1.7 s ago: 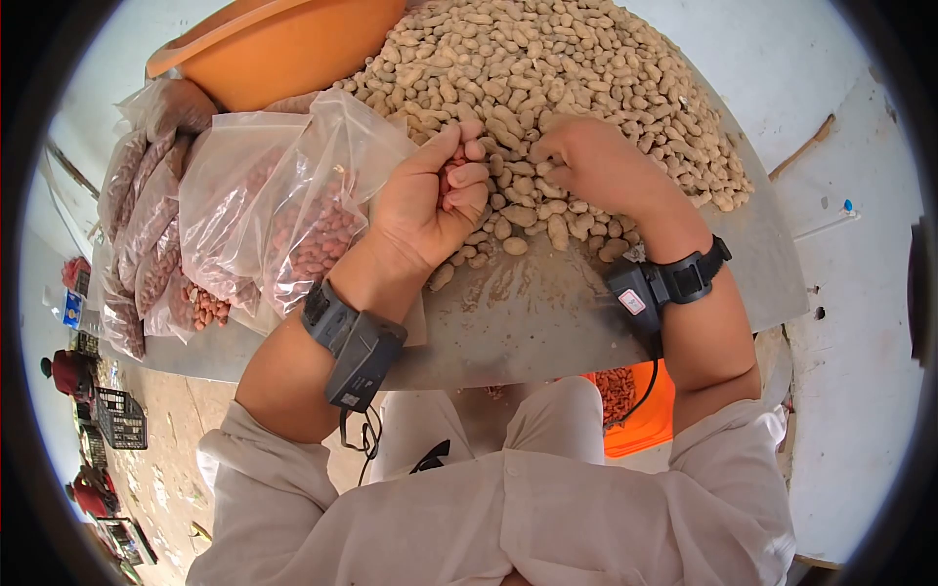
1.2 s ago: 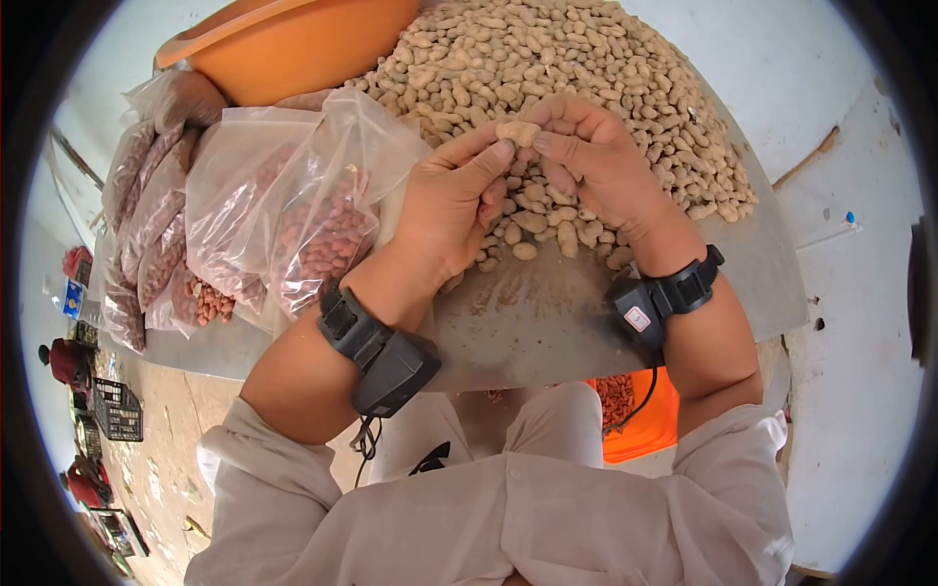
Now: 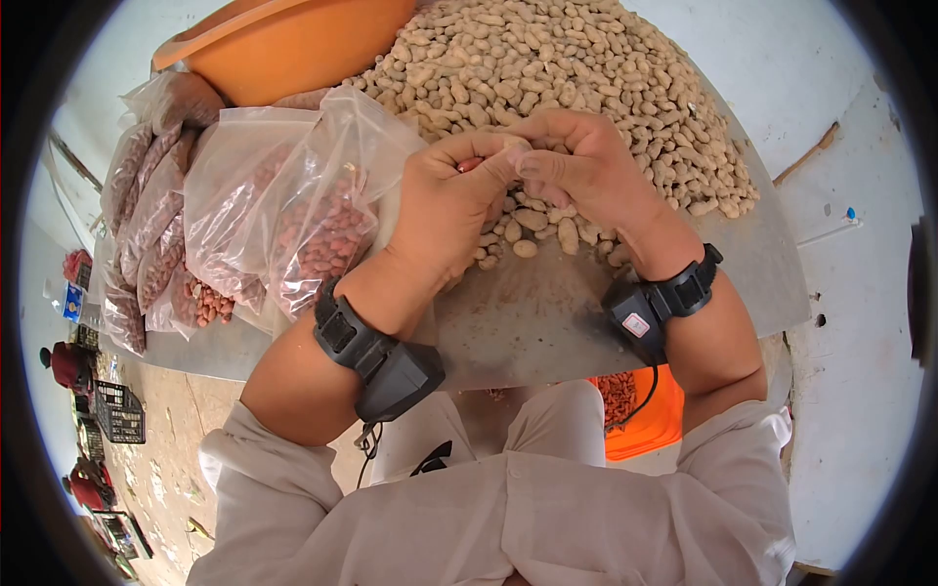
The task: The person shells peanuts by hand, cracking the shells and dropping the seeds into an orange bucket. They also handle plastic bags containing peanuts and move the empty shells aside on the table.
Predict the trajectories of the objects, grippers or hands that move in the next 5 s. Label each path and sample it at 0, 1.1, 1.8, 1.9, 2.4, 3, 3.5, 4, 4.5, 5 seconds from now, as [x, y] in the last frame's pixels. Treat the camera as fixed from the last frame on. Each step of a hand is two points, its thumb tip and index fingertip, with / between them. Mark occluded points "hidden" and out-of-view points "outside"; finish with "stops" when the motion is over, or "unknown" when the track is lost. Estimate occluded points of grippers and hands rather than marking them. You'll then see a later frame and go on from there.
handful of red peanut kernels: [469, 166] [474, 168] [467, 156] [472, 159] [482, 161] [482, 165] [473, 161] [458, 152] [459, 155] [453, 150]
left hand: [518, 149]/[525, 151] [515, 158]/[527, 162] [519, 143]/[522, 155] [521, 150]/[521, 160] [517, 158]/[512, 156] [527, 164]/[525, 163] [518, 153]/[520, 164] [502, 129]/[520, 142] [507, 131]/[521, 144] [496, 123]/[513, 134]
right hand: [515, 160]/[506, 154] [507, 165]/[488, 151] [528, 147]/[498, 115] [530, 158]/[496, 126] [501, 175]/[484, 134] [524, 182]/[495, 140] [513, 176]/[504, 127] [504, 163]/[507, 116] [504, 168]/[507, 120] [502, 162]/[525, 137]

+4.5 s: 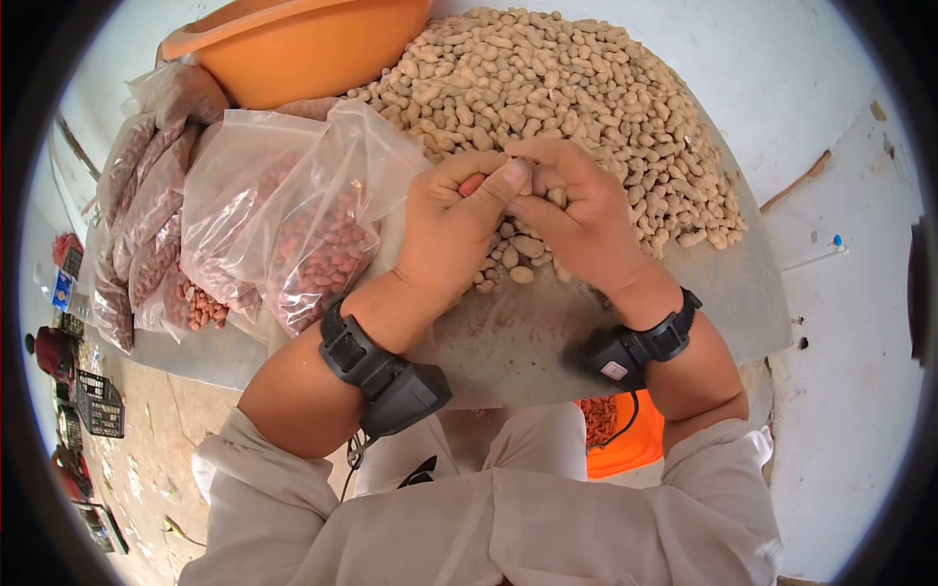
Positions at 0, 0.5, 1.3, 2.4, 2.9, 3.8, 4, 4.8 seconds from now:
tan peanut pod: [523, 168] [520, 174] [510, 166] [507, 179] [519, 179] [506, 164] [521, 164] [511, 168]
handful of red peanut kernels: [471, 185] [465, 178] [484, 198] hidden hidden hidden hidden [491, 209]
left hand: [519, 166]/[530, 177] [509, 156]/[523, 167] [469, 140]/[511, 166] [489, 153]/[502, 183] [500, 160]/[518, 188] [509, 167]/[521, 194] [510, 168]/[522, 201] [487, 162]/[505, 186]
right hand: [512, 199]/[518, 153] [511, 193]/[535, 171] [518, 187]/[510, 156] [519, 187]/[508, 158] [514, 190]/[522, 169] [522, 174]/[508, 160] [536, 168]/[510, 159] [528, 164]/[512, 157]

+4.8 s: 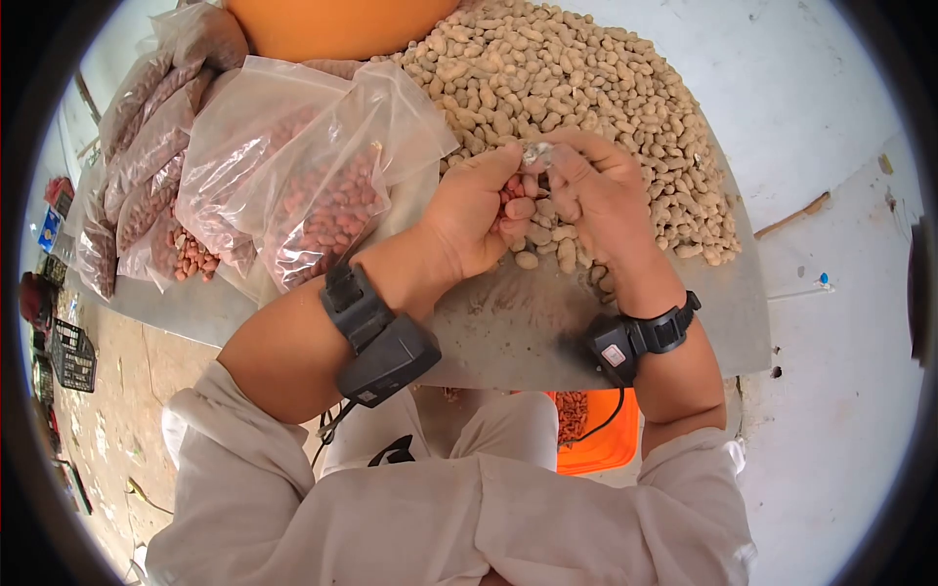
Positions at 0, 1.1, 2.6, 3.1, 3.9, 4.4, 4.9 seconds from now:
handful of red peanut kernels: [511, 190] hidden hidden [601, 191] hidden hidden hidden
open clear plastic bag of red kernels: [346, 176] [346, 176] [346, 176] [344, 199] [336, 205] [358, 165] [358, 165]
left hand: [514, 144]/[529, 170] [508, 136]/[526, 150] [640, 266]/[651, 243] [382, 102]/[409, 103] [341, 103]/[379, 101] [581, 113]/[598, 106] [533, 146]/[542, 126]
right hand: [557, 152]/[540, 143] [661, 429]/[673, 412] [612, 229]/[586, 197] [649, 171]/[620, 157] [531, 28]/[482, 46] [567, 210]/[563, 188] [548, 189]/[540, 173]

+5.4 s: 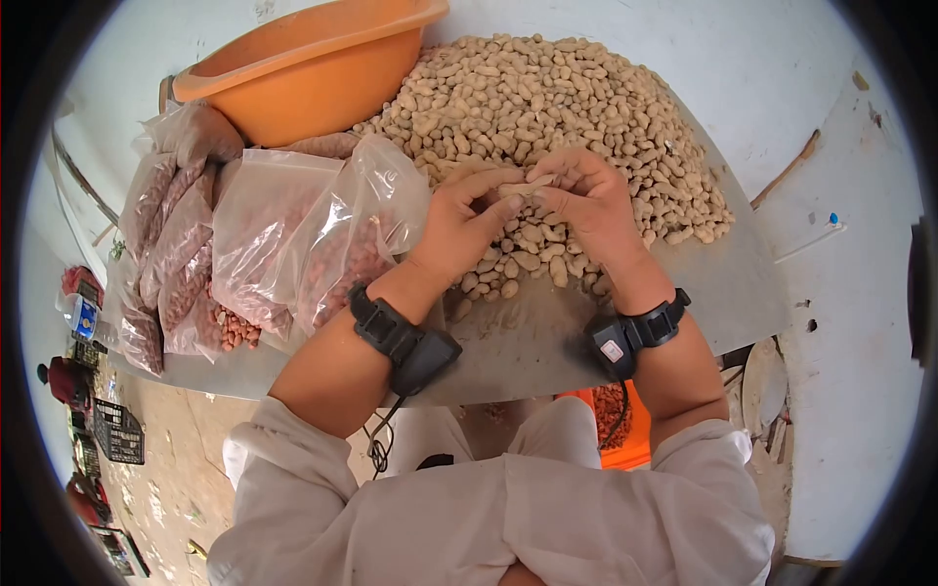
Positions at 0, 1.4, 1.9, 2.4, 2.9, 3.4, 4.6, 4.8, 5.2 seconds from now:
tan peanut pod: [517, 190] [531, 193] [535, 184] [531, 187] [528, 184] [523, 179] [515, 182] [504, 179] [522, 186]
left hand: [517, 204]/[518, 175] [528, 213]/[529, 198] [518, 197]/[527, 182] [532, 205]/[531, 207] [528, 195]/[532, 195] [524, 188]/[529, 200] [506, 182]/[503, 182] [501, 184]/[501, 187] [497, 199]/[511, 182]
right hand: [541, 190]/[543, 172] [545, 183]/[531, 172] [550, 182]/[536, 174] [543, 186]/[528, 183] [540, 187]/[525, 179] [536, 193]/[522, 180] [546, 205]/[540, 183] [564, 194]/[560, 173] [539, 191]/[538, 173]

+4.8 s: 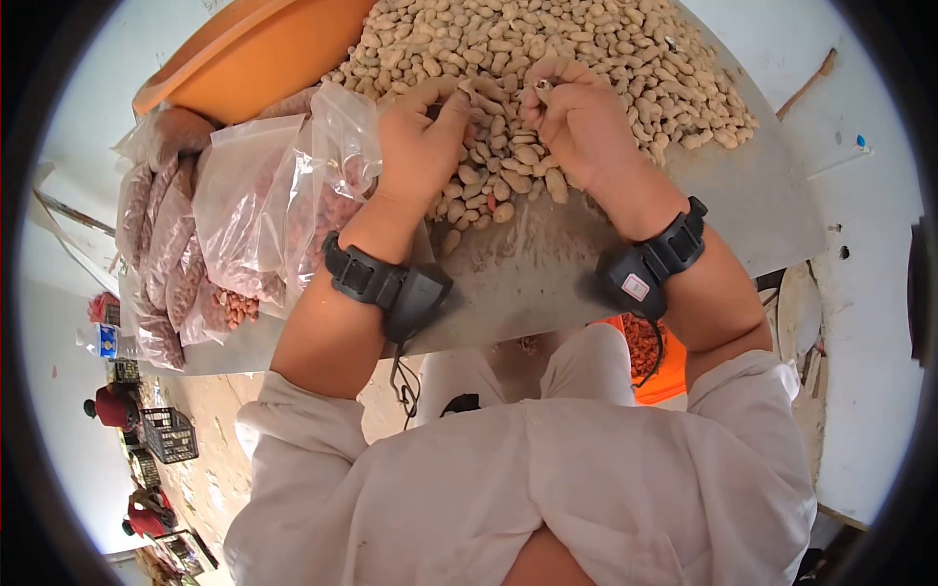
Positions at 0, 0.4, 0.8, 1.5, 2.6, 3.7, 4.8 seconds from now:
tan peanut pod: [469, 91] [489, 94] [475, 91] [509, 85] [519, 115] [507, 107] [511, 111]
left hand: [465, 97]/[470, 100] [463, 113]/[476, 92] [482, 97]/[491, 98] [502, 101]/[511, 97] [502, 123]/[518, 103] [501, 118]/[499, 104] [500, 123]/[501, 108]
right hand: [543, 96]/[533, 73] [509, 96]/[505, 76] [500, 94]/[493, 86] [522, 84]/[512, 103] [531, 79]/[508, 101] [520, 94]/[505, 106] [517, 117]/[504, 112]

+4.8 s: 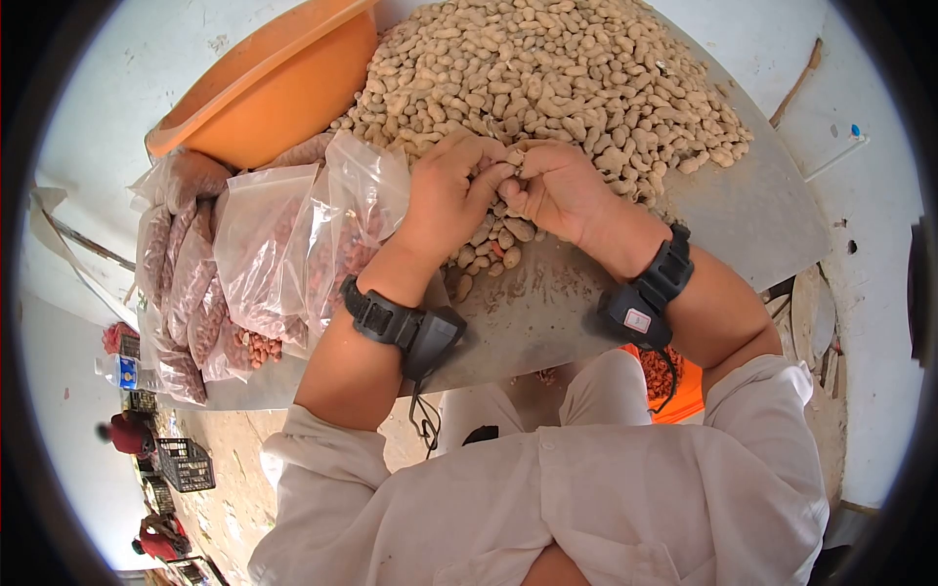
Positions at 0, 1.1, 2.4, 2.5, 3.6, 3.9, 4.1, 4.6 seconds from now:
tan peanut pod: [513, 158] [418, 144] [443, 212] [446, 214] hidden hidden hidden hidden
left hand: [503, 171]/[503, 156] [397, 135]/[401, 148] [421, 199]/[433, 196] [424, 204]/[437, 202] [529, 233]/[526, 213] [504, 197]/[509, 178] [489, 176]/[494, 160] [520, 243]/[537, 219]
right hand: [519, 163]/[507, 159] [491, 206]/[472, 208] [484, 122]/[479, 124] [469, 112]/[464, 117] [567, 177]/[503, 174] [690, 203]/[669, 200] [793, 246]/[783, 237] [576, 196]/[561, 181]

